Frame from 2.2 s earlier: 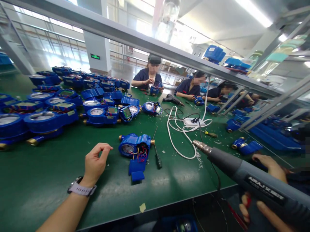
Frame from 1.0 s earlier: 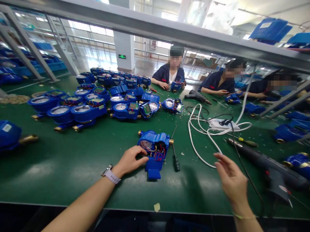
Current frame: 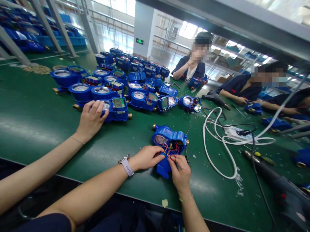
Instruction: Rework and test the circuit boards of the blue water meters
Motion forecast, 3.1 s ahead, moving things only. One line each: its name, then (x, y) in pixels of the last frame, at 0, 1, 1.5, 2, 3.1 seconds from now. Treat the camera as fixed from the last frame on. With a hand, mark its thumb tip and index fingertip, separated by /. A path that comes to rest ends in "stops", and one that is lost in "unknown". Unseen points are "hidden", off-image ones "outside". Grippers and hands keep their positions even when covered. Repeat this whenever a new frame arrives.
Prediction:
dark green-handled screwdriver: (187, 159) (187, 159) (187, 159) (187, 159) (205, 177)
blue wired circuit board housing: (165, 166) (166, 165) (168, 165) (167, 162) (159, 160)
right hand: (170, 159)/(170, 158) (172, 161)/(174, 158) (176, 159)/(174, 159) (195, 170)/(194, 166) (205, 181)/(207, 176)

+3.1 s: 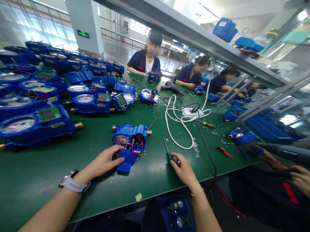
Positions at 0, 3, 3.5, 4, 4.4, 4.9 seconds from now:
dark green-handled screwdriver: (170, 156) (154, 147) stops
blue-handled cutting pliers: hidden (223, 165) (218, 162) (210, 157) (154, 178) (143, 163)
left hand: (126, 157)/(127, 153) (126, 157)/(124, 151) (128, 161)/(128, 155) (131, 161)/(130, 156) stops
right hand: (171, 159)/(172, 155) (224, 162)/(229, 164) unknown

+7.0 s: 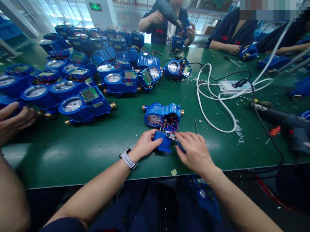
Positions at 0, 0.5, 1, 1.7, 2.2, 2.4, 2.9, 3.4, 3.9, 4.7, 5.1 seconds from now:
blue-handled cutting pliers: (178, 142) (175, 141) (173, 139) (175, 140) (181, 138) (179, 142) (173, 137) (172, 136) (186, 162) (179, 148) (177, 145)
right hand: (178, 144)/(175, 134) (176, 143)/(172, 134) (176, 141)/(173, 135) (176, 139)/(172, 132) (177, 138)/(174, 133) (178, 142)/(176, 133) (176, 138)/(171, 130) (177, 138)/(170, 130) (183, 152)/(180, 155) (180, 150)/(176, 139) (177, 147)/(174, 136)

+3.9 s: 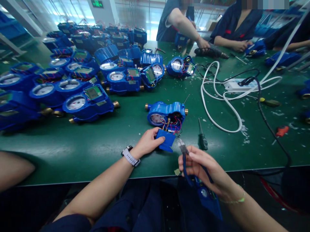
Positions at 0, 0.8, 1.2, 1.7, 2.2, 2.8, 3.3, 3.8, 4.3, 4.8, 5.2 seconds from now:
blue-handled cutting pliers: (190, 162) (183, 147) (181, 144) (178, 142) (181, 142) (180, 145) (176, 139) (175, 138) (172, 136) (172, 145) (176, 138)
right hand: (187, 152)/(184, 155) (183, 150)/(179, 138) (181, 146)/(177, 136) (180, 145)/(176, 136) (181, 144)/(178, 136) (180, 145)/(176, 137) (177, 141)/(173, 132) (174, 139)/(171, 132) (173, 138)/(171, 132) (175, 144)/(171, 139) (175, 138)/(173, 131)

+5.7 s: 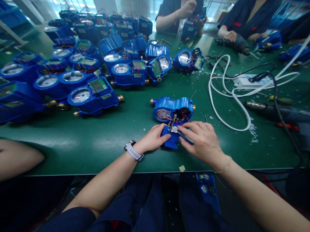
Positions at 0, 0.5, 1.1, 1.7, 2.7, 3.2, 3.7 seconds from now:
blue-handled cutting pliers: (182, 134) (179, 137) (182, 135) (183, 136) (180, 134) (191, 149) (195, 148)
right hand: (181, 135)/(178, 128) (182, 138)/(178, 133) (182, 137)/(179, 130) (181, 138)/(179, 130) (182, 136)/(180, 131) (190, 148)/(186, 142) (193, 149)/(193, 141)

